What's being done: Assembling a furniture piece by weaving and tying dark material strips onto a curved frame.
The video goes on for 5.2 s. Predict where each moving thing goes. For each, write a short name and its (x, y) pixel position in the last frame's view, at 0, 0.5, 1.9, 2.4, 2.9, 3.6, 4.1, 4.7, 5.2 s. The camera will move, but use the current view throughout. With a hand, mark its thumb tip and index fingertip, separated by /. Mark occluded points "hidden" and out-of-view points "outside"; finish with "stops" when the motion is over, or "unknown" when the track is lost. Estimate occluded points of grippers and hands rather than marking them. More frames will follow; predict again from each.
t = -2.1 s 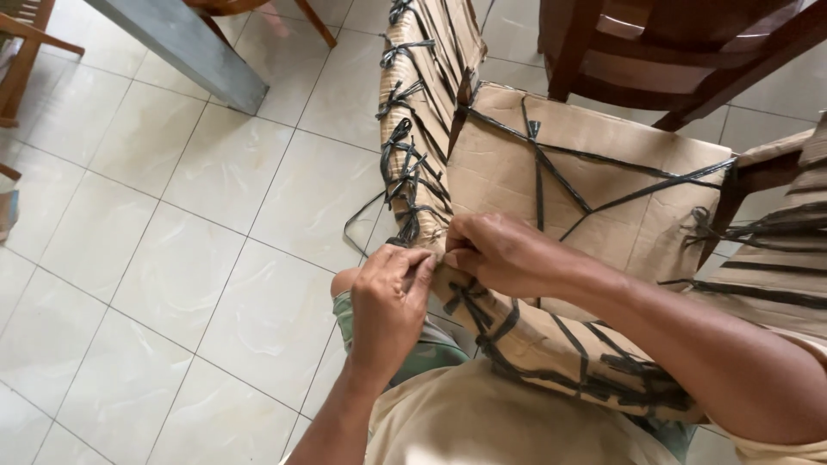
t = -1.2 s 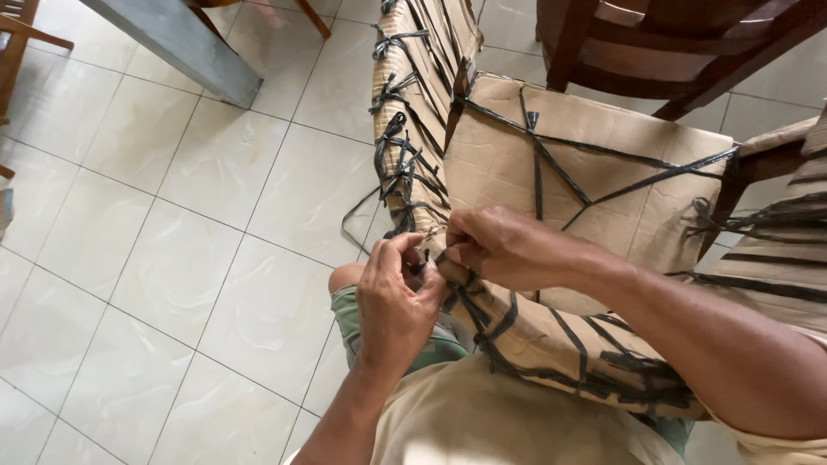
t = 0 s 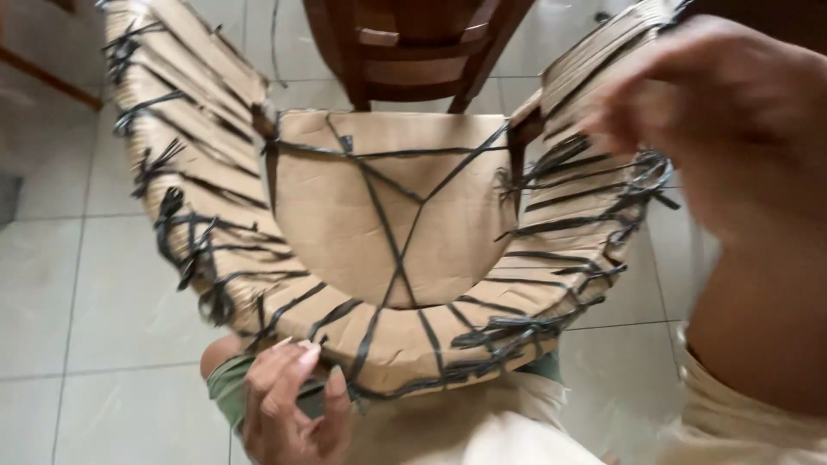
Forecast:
black plastic tying strip: hidden hidden hidden hidden hidden (268, 282) (258, 237) (281, 215) (318, 300)
left hand: (335, 368)/(307, 358) (373, 359)/(356, 348) (415, 299)/(411, 274) (350, 306)/(346, 280) (260, 365)/(208, 313) (150, 439)/(165, 461) (26, 464)/outside (63, 391)/(75, 410) (315, 331)/(306, 322)
right hand: (635, 108)/(619, 99) (729, 188)/(721, 175) (715, 182)/(706, 164) (644, 178)/(636, 167) unknown

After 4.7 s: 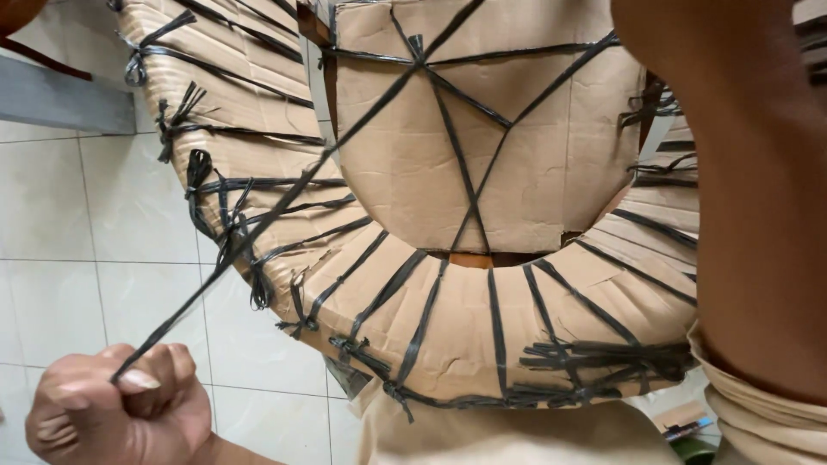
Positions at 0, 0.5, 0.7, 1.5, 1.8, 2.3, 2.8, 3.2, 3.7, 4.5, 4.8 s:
black plastic tying strip: (308, 174) (360, 281) (333, 302) (471, 161) (452, 196) hidden hidden hidden (428, 271) (342, 422) (328, 440)
left hand: (87, 394)/(111, 402) (356, 320)/(347, 308) (327, 328)/(319, 321) (225, 346)/(233, 350) (336, 292)/(337, 277) (414, 288)/(405, 261) (457, 284)/(456, 264) (440, 288)/(448, 276) (376, 388)/(389, 385) outside outside/(322, 438)
right hand: (528, 38)/(552, 1) (364, 315)/(311, 267) (373, 288)/(379, 301) (441, 126)/(463, 130) (457, 196)/(475, 192) (480, 240)/(484, 227) (461, 242)/(470, 240) (454, 234)/(467, 235) (457, 252)/(473, 243) (367, 388)/(394, 376) (349, 434)/(372, 421)

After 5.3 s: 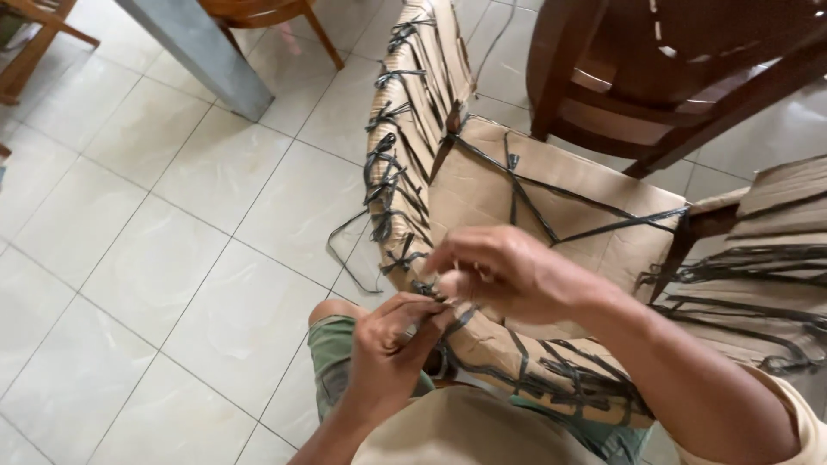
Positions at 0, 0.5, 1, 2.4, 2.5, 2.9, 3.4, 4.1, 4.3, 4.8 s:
black plastic tying strip: (439, 300) (438, 312) (440, 312) (439, 320) (439, 321) (449, 317) (465, 308) (460, 301) (455, 303) (449, 310)
left hand: (445, 320)/(449, 307) (444, 324)/(448, 313) (429, 313)/(427, 310) (428, 340)/(420, 332) (421, 344)/(412, 338) (415, 348)/(412, 363) (461, 319)/(461, 310) (470, 315)/(466, 319) (462, 313)/(461, 314) (437, 309)/(433, 310)
right hand: (442, 288)/(437, 286) (448, 294)/(453, 296) (457, 311)/(463, 317) (462, 296)/(470, 305) (476, 287)/(483, 301) (489, 287)/(496, 303) (485, 301)/(489, 308) (467, 284)/(457, 283) (465, 306)/(467, 307) (479, 309)/(488, 318)

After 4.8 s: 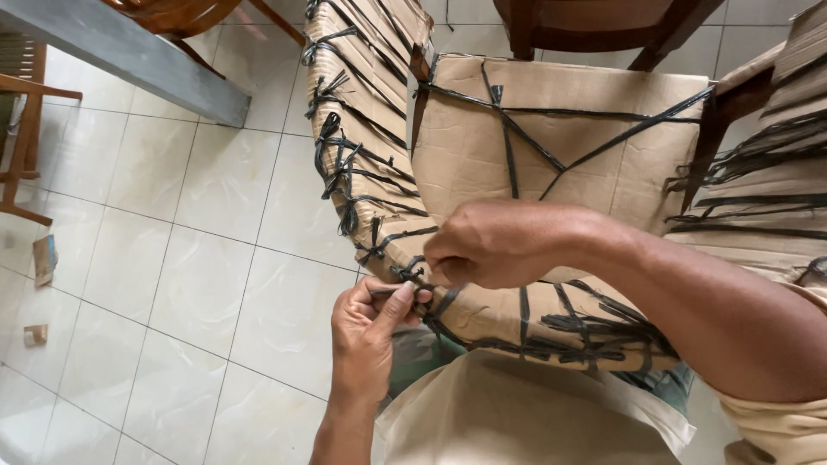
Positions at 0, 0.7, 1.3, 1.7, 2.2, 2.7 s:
left hand: (410, 291)/(407, 293) (398, 294)/(391, 296) (420, 306)/(402, 311) (418, 308)/(399, 316) (416, 297)/(402, 304) (416, 305)/(405, 326)
right hand: (451, 280)/(463, 287) (446, 285)/(467, 292) (475, 286)/(477, 297) (454, 304)/(464, 310) (426, 267)/(404, 267) (426, 285)/(414, 288)

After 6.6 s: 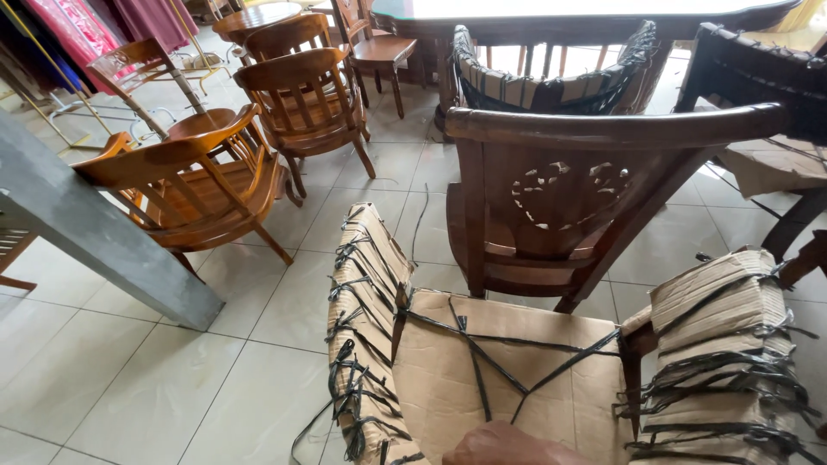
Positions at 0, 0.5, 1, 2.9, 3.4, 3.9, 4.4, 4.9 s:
right hand: outside outside/(463, 461) (454, 423)/(437, 419) unknown

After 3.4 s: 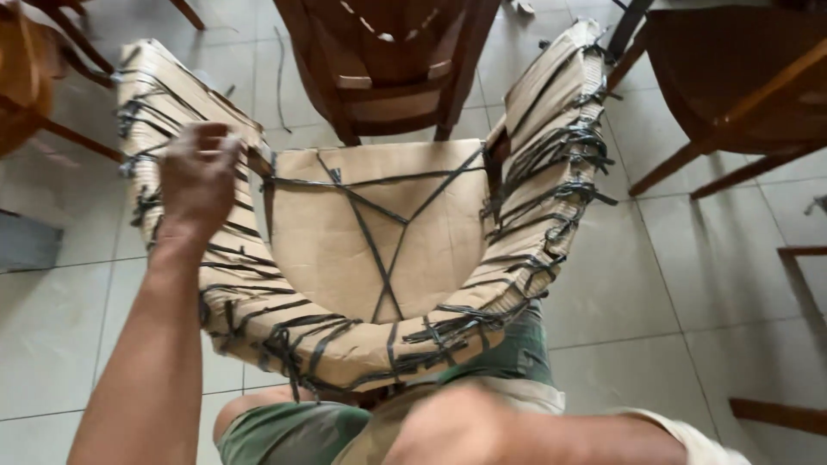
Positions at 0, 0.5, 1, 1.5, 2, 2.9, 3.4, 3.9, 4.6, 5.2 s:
black plastic tying strip: hidden hidden hidden (473, 156) (334, 107) (371, 117) (349, 104) (360, 122) (358, 114) (362, 124)
left hand: (233, 141)/(229, 131) (426, 170)/(425, 164) (428, 189)/(430, 183) (439, 161)/(431, 112) (270, 101)/(287, 118) (355, 119)/(354, 128) (295, 104)/(303, 120) (362, 133)/(357, 123) (347, 120)/(349, 127) (348, 128)/(348, 132)
right hand: (423, 446)/(410, 454) (652, 199)/(654, 184) (560, 146)/(556, 133) (477, 126)/(479, 126) (373, 104)/(373, 117) (398, 110)/(398, 123) (400, 94)/(406, 109) (371, 112)/(374, 129) (368, 89)/(379, 128) (377, 100)/(383, 129)

